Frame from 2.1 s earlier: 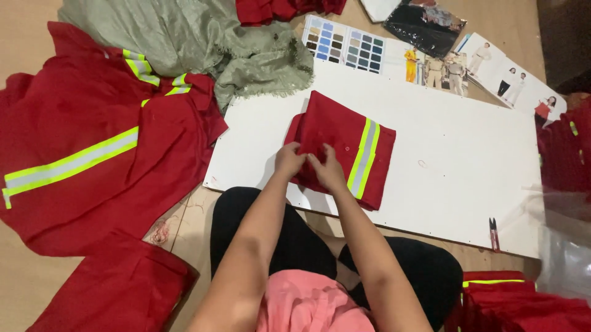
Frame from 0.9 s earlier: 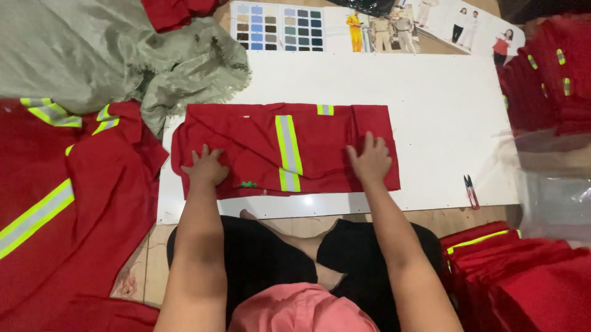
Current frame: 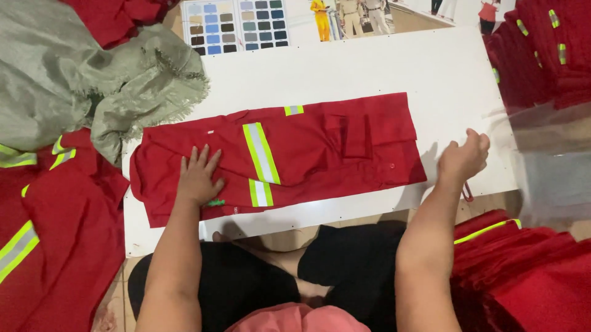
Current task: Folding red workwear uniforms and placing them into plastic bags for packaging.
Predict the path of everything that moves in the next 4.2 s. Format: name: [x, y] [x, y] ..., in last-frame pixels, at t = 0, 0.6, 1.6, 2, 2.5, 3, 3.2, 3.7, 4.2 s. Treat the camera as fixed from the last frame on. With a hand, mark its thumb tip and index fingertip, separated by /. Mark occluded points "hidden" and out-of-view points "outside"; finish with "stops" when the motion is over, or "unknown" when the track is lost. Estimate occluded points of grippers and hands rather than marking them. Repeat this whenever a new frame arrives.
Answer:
red work shirt with reflective stripes and KBM logo: [277, 159] [276, 156] [279, 172] [278, 172] [272, 172] [268, 172] [267, 170] [266, 170] [259, 162]
left hand: [222, 182]/[220, 152] [205, 173]/[202, 157] [148, 150]/[149, 158] [145, 147]/[147, 156] [105, 150]/[110, 148] [115, 138]/[117, 138] [118, 137]/[118, 138] [106, 135]/[111, 134] [181, 124]/[179, 116]
right hand: [445, 144]/[456, 133] [380, 131]/[383, 121] [415, 122]/[425, 124] [425, 114]/[422, 122] [419, 105]/[414, 104] [400, 96]/[400, 103] [397, 94]/[398, 101] [408, 92]/[404, 92] [336, 88]/[344, 79]

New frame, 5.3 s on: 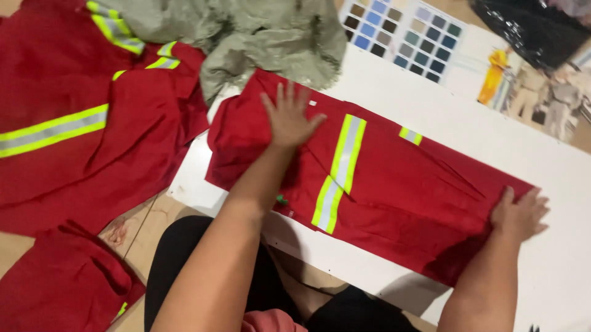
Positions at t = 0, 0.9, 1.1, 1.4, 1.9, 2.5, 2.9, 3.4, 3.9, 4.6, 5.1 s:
red work shirt with reflective stripes and KBM logo: [369, 180] [368, 162] [371, 158] [375, 151] [374, 162] [365, 162] [365, 160] [372, 169] [370, 165] [374, 159] [372, 159]
left hand: [326, 118]/[306, 88] [255, 153]/[252, 146] [262, 155]/[259, 149] [266, 149]/[262, 142] [250, 142]/[253, 144] [252, 165]/[249, 161] [252, 168]/[249, 160] [236, 170]/[247, 161] [232, 169]/[237, 169] [237, 160]/[238, 155] [258, 150]/[253, 150]
right hand: [511, 189]/[540, 189] [504, 250]/[517, 250] [498, 247]/[511, 249] [500, 239]/[511, 244] [522, 248]/[518, 246] [502, 248]/[500, 259] [480, 241]/[491, 257] [503, 279]/[512, 262] [516, 259]/[535, 244] [491, 224]/[502, 220] [489, 215]/[482, 222]

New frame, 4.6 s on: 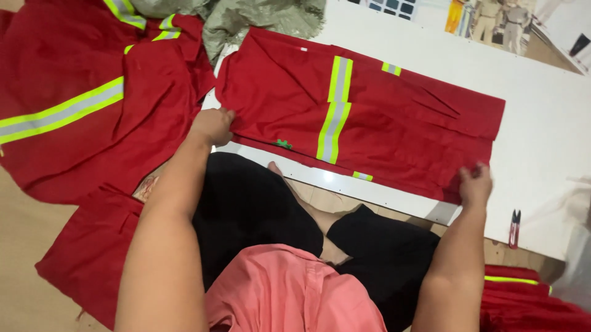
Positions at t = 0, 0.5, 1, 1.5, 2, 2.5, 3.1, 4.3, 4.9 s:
red work shirt with reflective stripes and KBM logo: [360, 118] [358, 118] [351, 122] [355, 129] [351, 127] [348, 129] [327, 118] [319, 119] [321, 117]
left hand: [225, 133]/[225, 128] [245, 120]/[240, 122] [297, 122]/[283, 125] [355, 143]/[353, 116] [366, 144]/[368, 113] [462, 178]/[455, 151] [418, 137]/[413, 117] [397, 137]/[388, 119] [438, 165]/[410, 134]
right hand: [471, 167]/[479, 162] [468, 159]/[462, 167] [487, 157]/[484, 162] [399, 152]/[414, 134] [474, 178]/[489, 180] [470, 195]/[485, 177] [405, 182]/[411, 155] [399, 170]/[413, 143] [410, 178]/[419, 174]

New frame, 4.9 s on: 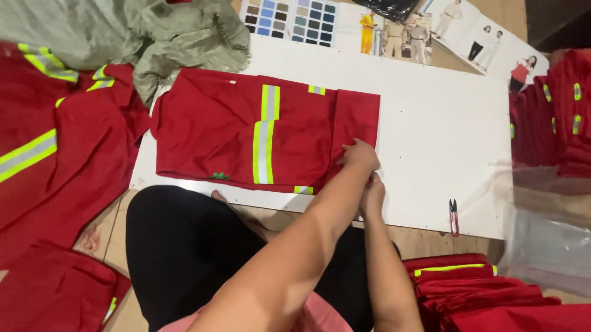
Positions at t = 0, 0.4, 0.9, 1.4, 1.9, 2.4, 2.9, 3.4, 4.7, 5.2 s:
red work shirt with reflective stripes and KBM logo: [266, 134] [293, 137] [312, 140] [315, 148] [291, 125] [276, 134] [271, 128] [275, 121] [333, 136] [333, 136]
left hand: [380, 164]/[353, 140] [386, 149]/[377, 128] [399, 152]/[396, 129] [397, 156]/[393, 130] [339, 117]/[337, 90] [242, 141]/[234, 134] [224, 126]/[218, 129] [238, 138]/[230, 147] [275, 151]/[267, 160] [280, 157]/[274, 154]
right hand: [355, 180]/[363, 176] [328, 183]/[358, 166] [296, 149]/[316, 134] [292, 111]/[313, 95] [266, 149]/[287, 132] [267, 168]/[277, 161] [281, 190]/[288, 192] [331, 173]/[334, 166] [381, 180]/[387, 183] [380, 181]/[384, 183]

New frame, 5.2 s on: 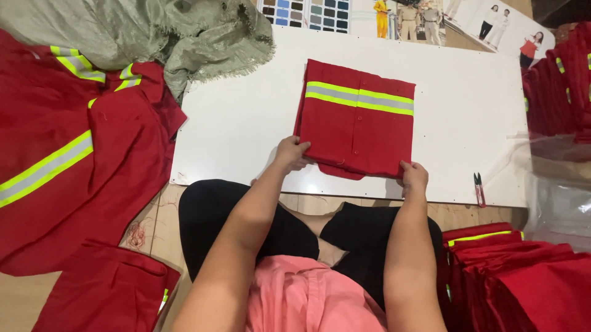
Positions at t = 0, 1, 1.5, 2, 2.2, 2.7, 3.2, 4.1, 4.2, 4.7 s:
red work shirt with reflective stripes and KBM logo: [356, 120] [354, 119] [353, 119] [351, 124] [350, 122] [349, 124] [354, 143] [325, 129] stops
left hand: [310, 142]/[302, 141] [316, 146]/[309, 155] [300, 136]/[288, 141] [295, 151]/[286, 146] [293, 148]/[286, 145] [295, 141]/[288, 144] [282, 118]/[288, 113] [267, 139]/[263, 146] [271, 141]/[265, 148] [266, 137]/[261, 143]
right hand: [402, 161]/[404, 163] [401, 156]/[406, 157] [403, 152]/[402, 163] [400, 158]/[401, 165] [395, 156]/[399, 163] [390, 154]/[392, 162] [434, 147]/[428, 140] [379, 153]/[382, 157] [374, 152]/[379, 158] [374, 151]/[375, 158]

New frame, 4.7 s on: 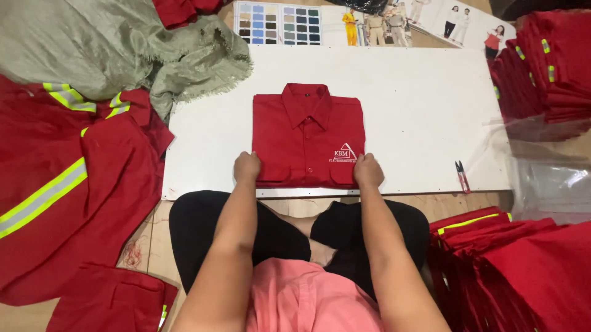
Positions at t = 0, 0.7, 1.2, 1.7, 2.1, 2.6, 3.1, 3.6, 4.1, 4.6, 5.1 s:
left hand: [254, 153]/[251, 159] [262, 148]/[253, 147] [277, 129]/[278, 121] [353, 111]/[353, 114] [356, 113]/[355, 113] [368, 106]/[357, 111] [316, 80]/[312, 81] [258, 129]/[256, 140] [321, 156]/[308, 135] [295, 121]/[288, 107] [262, 112]/[247, 105]
right hand: [360, 156]/[362, 163] [348, 149]/[348, 148] [352, 145]/[360, 146] [356, 158]/[361, 152] [358, 171]/[357, 177] [362, 157]/[360, 169] [364, 144]/[362, 161] [363, 134]/[361, 146] [319, 153]/[327, 137] [334, 124]/[338, 113] [347, 116]/[364, 106]

